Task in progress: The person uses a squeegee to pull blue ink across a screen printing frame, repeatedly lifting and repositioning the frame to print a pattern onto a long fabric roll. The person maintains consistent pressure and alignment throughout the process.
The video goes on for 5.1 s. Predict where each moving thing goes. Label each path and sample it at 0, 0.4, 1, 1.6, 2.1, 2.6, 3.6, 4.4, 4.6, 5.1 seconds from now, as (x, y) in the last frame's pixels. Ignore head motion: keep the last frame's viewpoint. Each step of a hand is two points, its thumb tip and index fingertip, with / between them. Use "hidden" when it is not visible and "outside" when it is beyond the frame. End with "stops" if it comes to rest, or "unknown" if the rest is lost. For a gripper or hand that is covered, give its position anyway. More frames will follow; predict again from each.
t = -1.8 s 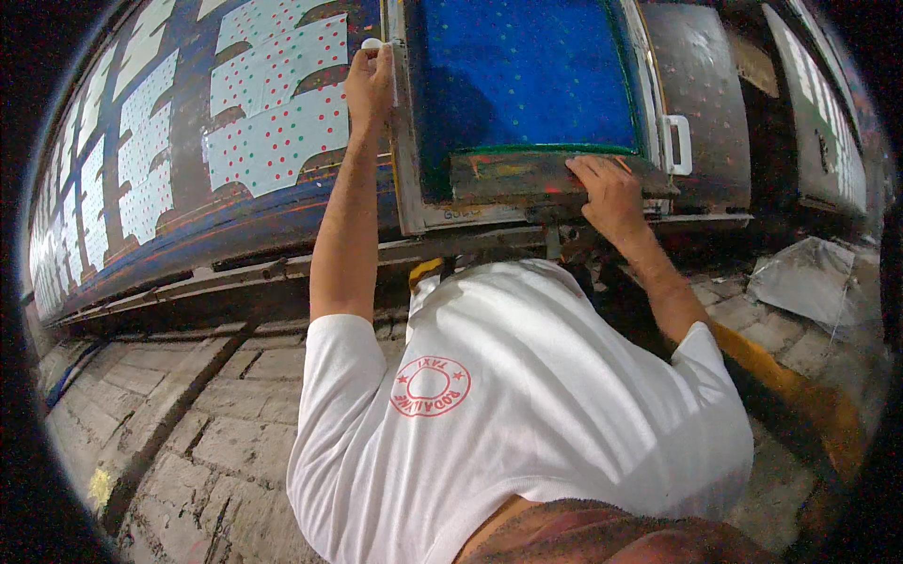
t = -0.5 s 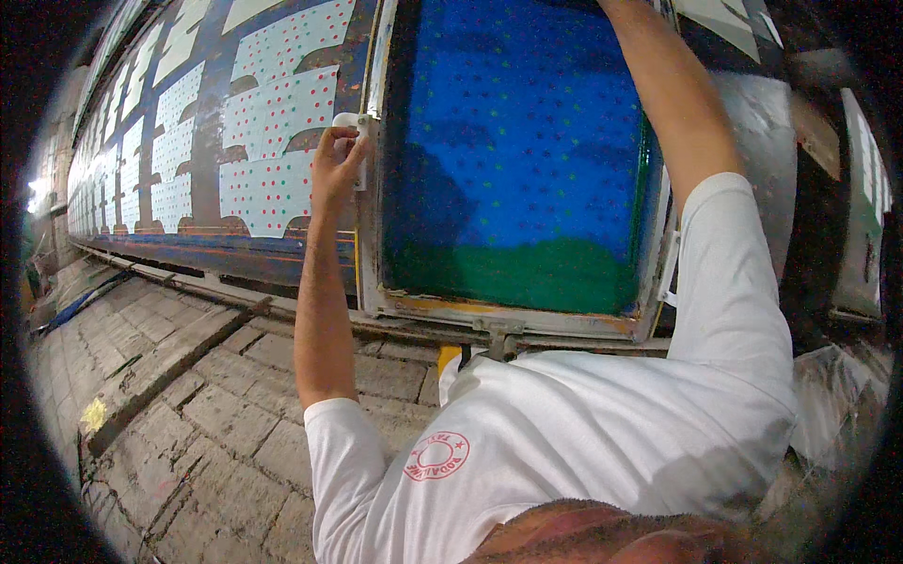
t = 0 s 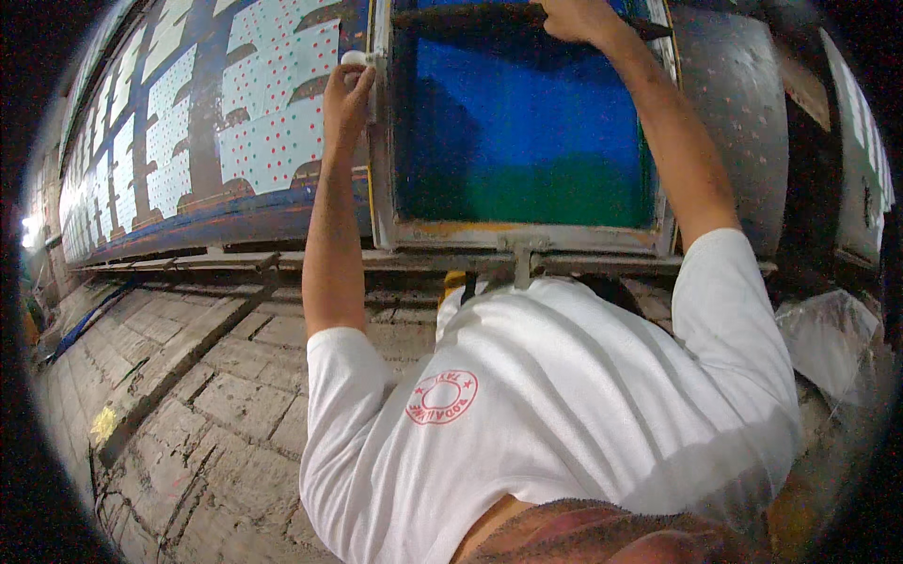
screen printing frame with blue mesh: (519, 102) (524, 93) (527, 84) (513, 78) (522, 78) (539, 66) (768, 163) (805, 179) (810, 185) (820, 151)
paint-stained wooden squeegee: (529, 20) (541, 184) (538, 210) (516, 221) (526, 235) (527, 242) (723, 260) (755, 259) (772, 256) (782, 223)
left hand: (371, 68)/(363, 69) (378, 60)/(370, 57) (374, 57)/(365, 57) (343, 65)/(343, 71) (338, 78)/(344, 74) (309, 47)/(321, 42) (703, 61)/(696, 60) (763, 73)/(753, 65) (784, 82)/(768, 61) (781, 20)/(767, 17)
right hand: (547, 19)/(550, 12) (569, 189)/(550, 162) (566, 225)/(548, 193) (638, 233)/(637, 201) (692, 162)/(682, 150) (700, 157)/(688, 152) (815, 258)/(809, 252) (811, 278)/(804, 274) (814, 270)/(807, 265) (828, 244)/(825, 239)

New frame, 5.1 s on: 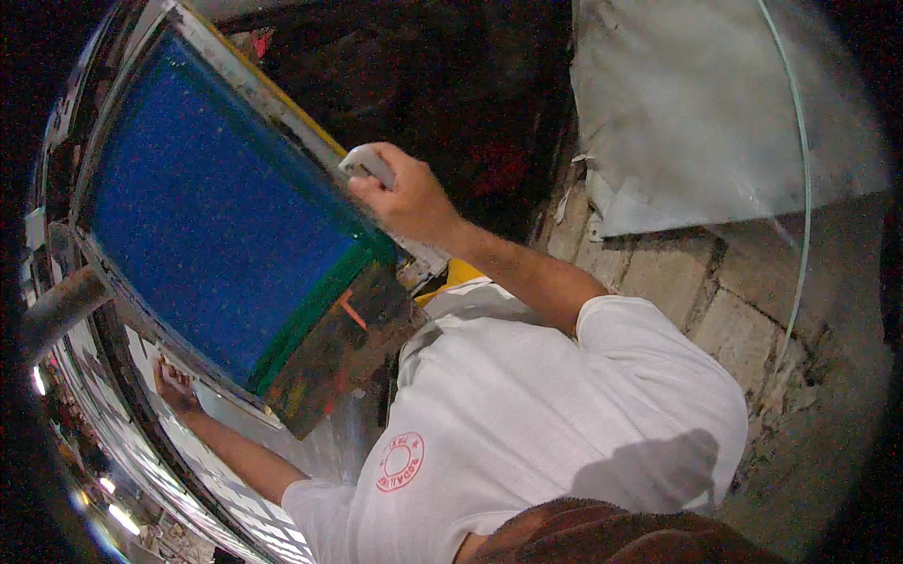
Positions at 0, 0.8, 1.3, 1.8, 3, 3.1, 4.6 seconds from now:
screen printing frame with blue mesh: (219, 219) (207, 212) (197, 215) (186, 216) (179, 168) (177, 169) (186, 209)
paint-stained wooden squeegee: (341, 350) (326, 316) (324, 307) (295, 261) (273, 207) (272, 205) (274, 224)
left hand: (153, 362)/(161, 357) (151, 361)/(159, 352) (158, 369)/(168, 363) (169, 386)/(184, 381) (152, 338)/(159, 336) (150, 341)/(158, 337) (162, 393)/(164, 384)
right hand: (354, 184)/(358, 160) (290, 114)/(303, 84) (256, 101)/(271, 75) (230, 94)/(237, 77) (229, 52)/(240, 42) (229, 52)/(241, 45) (182, 65)/(207, 69)

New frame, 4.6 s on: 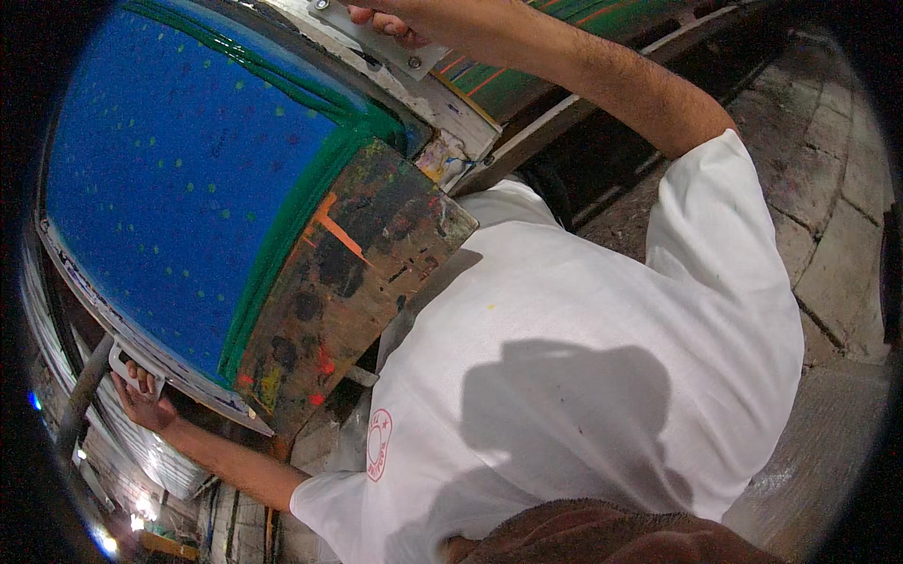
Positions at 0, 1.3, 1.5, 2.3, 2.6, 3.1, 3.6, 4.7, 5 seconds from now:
screen printing frame with blue mesh: (198, 183) (230, 198) (224, 213) (207, 214) (215, 199) (251, 155) (238, 160) (247, 165) (242, 171)
paint-stained wooden squeegee: (350, 282) (363, 299) (366, 292) (366, 301) (365, 295) (367, 285) stops
left hand: (123, 383)/(121, 365) (130, 310)/(133, 296) (131, 308)/(134, 298) (138, 307)/(144, 300) (144, 300)/(146, 292) (149, 289)/(149, 279) (149, 285)/(148, 278) (155, 278)/(158, 272) (150, 291)/(155, 286)
right hand: outside (449, 25)/(450, 37) (454, 7)/(457, 21) outside/(464, 31) outside/(462, 26) (551, 322)/(574, 307) (537, 308)/(562, 285) (482, 356)/(478, 350) (521, 352)/(529, 341)

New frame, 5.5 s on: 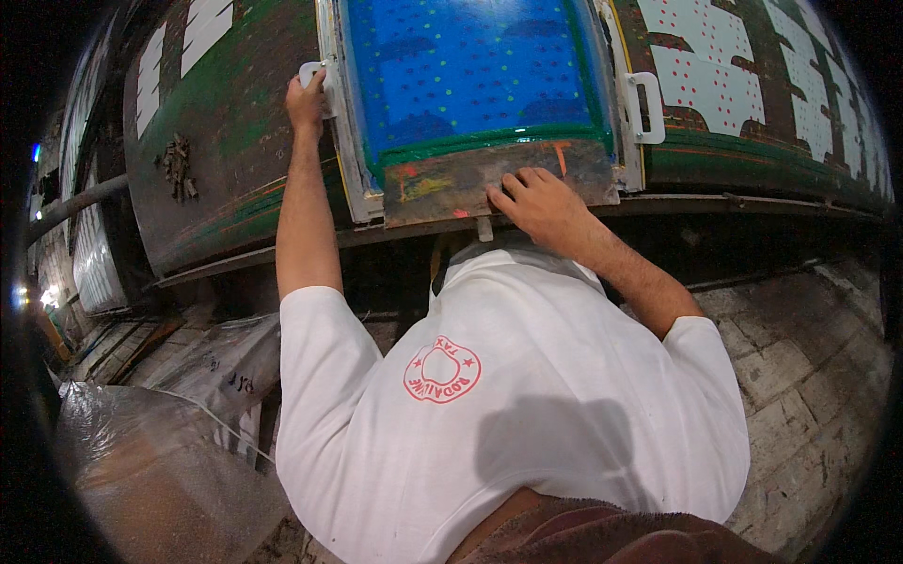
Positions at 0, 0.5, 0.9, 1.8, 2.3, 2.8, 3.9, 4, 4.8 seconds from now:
screen printing frame with blue mesh: (473, 63) (470, 55) (467, 48) (464, 59) (468, 59) (469, 63) (470, 66) (469, 67) (451, 49)
paint-stained wooden squeegee: (497, 180) (496, 159) (485, 74) outside outside (467, 4) (509, 180) (508, 184) (477, 197)
left hand: (324, 70)/(317, 74) (322, 65)/(323, 73) (312, 75)/(328, 80) (305, 88)/(320, 93) (304, 88)/(319, 95) (310, 80)/(324, 86) (314, 67)/(325, 73) (313, 69)/(324, 75) (289, 86)/(306, 86)
right hand: (519, 210)/(497, 187) (518, 178)/(496, 150) (482, 71)/(479, 66) outside outside outside (519, 195)/(500, 169) (517, 199)/(499, 171) (653, 121)/(655, 99)

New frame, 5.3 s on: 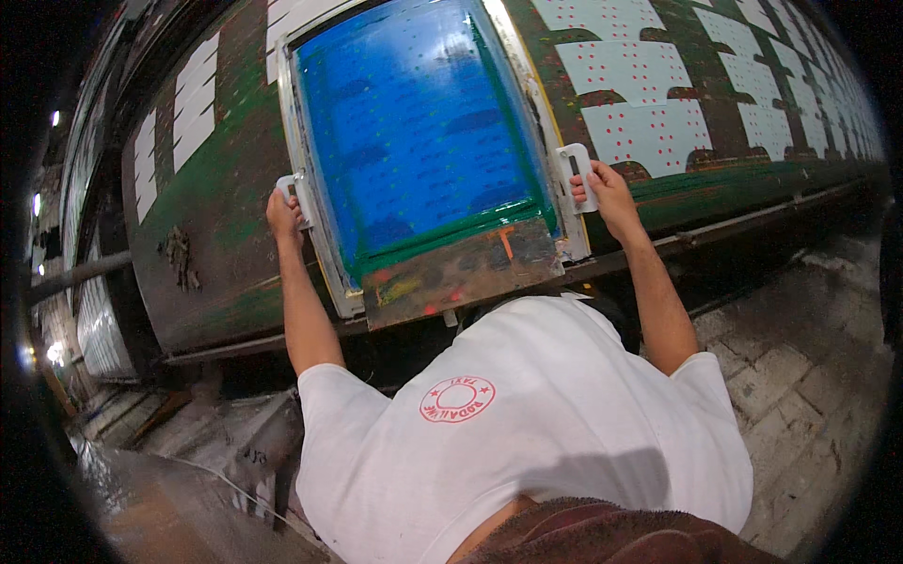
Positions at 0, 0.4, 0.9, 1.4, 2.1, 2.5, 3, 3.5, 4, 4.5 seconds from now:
screen printing frame with blue mesh: (416, 134) (419, 132) (545, 99) (614, 102) (615, 107) (619, 116) (601, 117) (605, 102) (607, 101) (608, 113)
paint-stained wooden squeegee: (459, 275) (458, 277) (597, 220) (650, 214) (646, 216) (647, 215) (655, 210) (656, 190) (616, 88) outside
left hand: (276, 188)/(288, 186) (252, 185)/(266, 184) (337, 118)/(350, 119) (431, 99)/(442, 105) (424, 111)/(436, 120) (439, 109)/(448, 119) (453, 103)/(459, 111) (469, 96)/(470, 108) (473, 102)/(478, 114) (468, 108)/(476, 124)
right hand: (590, 172)/(577, 167) (587, 173)/(576, 165) (698, 132)/(687, 124) (731, 147)/(720, 140) (731, 149)/(721, 142) (732, 152)/(724, 143) (684, 230)/(671, 212) (677, 196)/(665, 177) (629, 92)/(624, 84) outside

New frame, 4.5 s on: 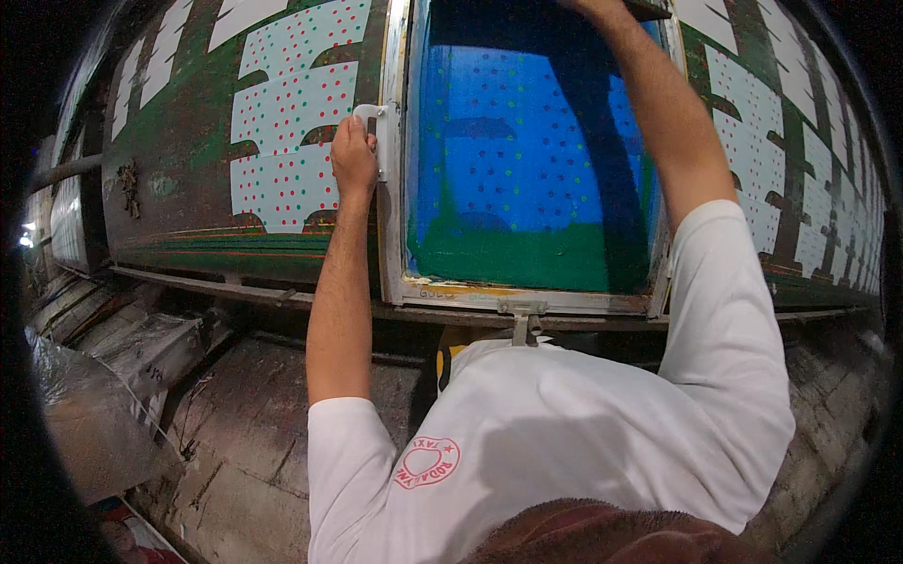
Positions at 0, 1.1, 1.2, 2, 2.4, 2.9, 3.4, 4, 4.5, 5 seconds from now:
screen printing frame with blue mesh: (533, 148) (537, 142) (539, 144) (521, 138) (513, 127) (542, 135) (543, 134) (675, 160) (732, 185) (724, 187)
paint-stained wooden squeegee: (638, 7) (547, 232) (546, 244) (532, 283) (504, 268) (523, 288) (525, 294) (655, 298) (708, 298) (700, 293)
left hand: (356, 115)/(368, 131) (368, 107)/(372, 113) (369, 105)/(373, 112) (368, 96)/(363, 105) (335, 96)/(347, 107) (336, 101)/(355, 112) (331, 97)/(350, 106) (465, 49)/(470, 62) (608, 101)/(610, 114) (593, 102)/(593, 119)
right hand: outside (573, 248)/(558, 227) (565, 261)/(556, 245) (553, 309)/(542, 280) (589, 324)/(588, 297) (679, 245)/(678, 231) (684, 223)/(666, 221) (766, 238)/(751, 230) (786, 247)/(773, 242) (780, 249)/(769, 242)

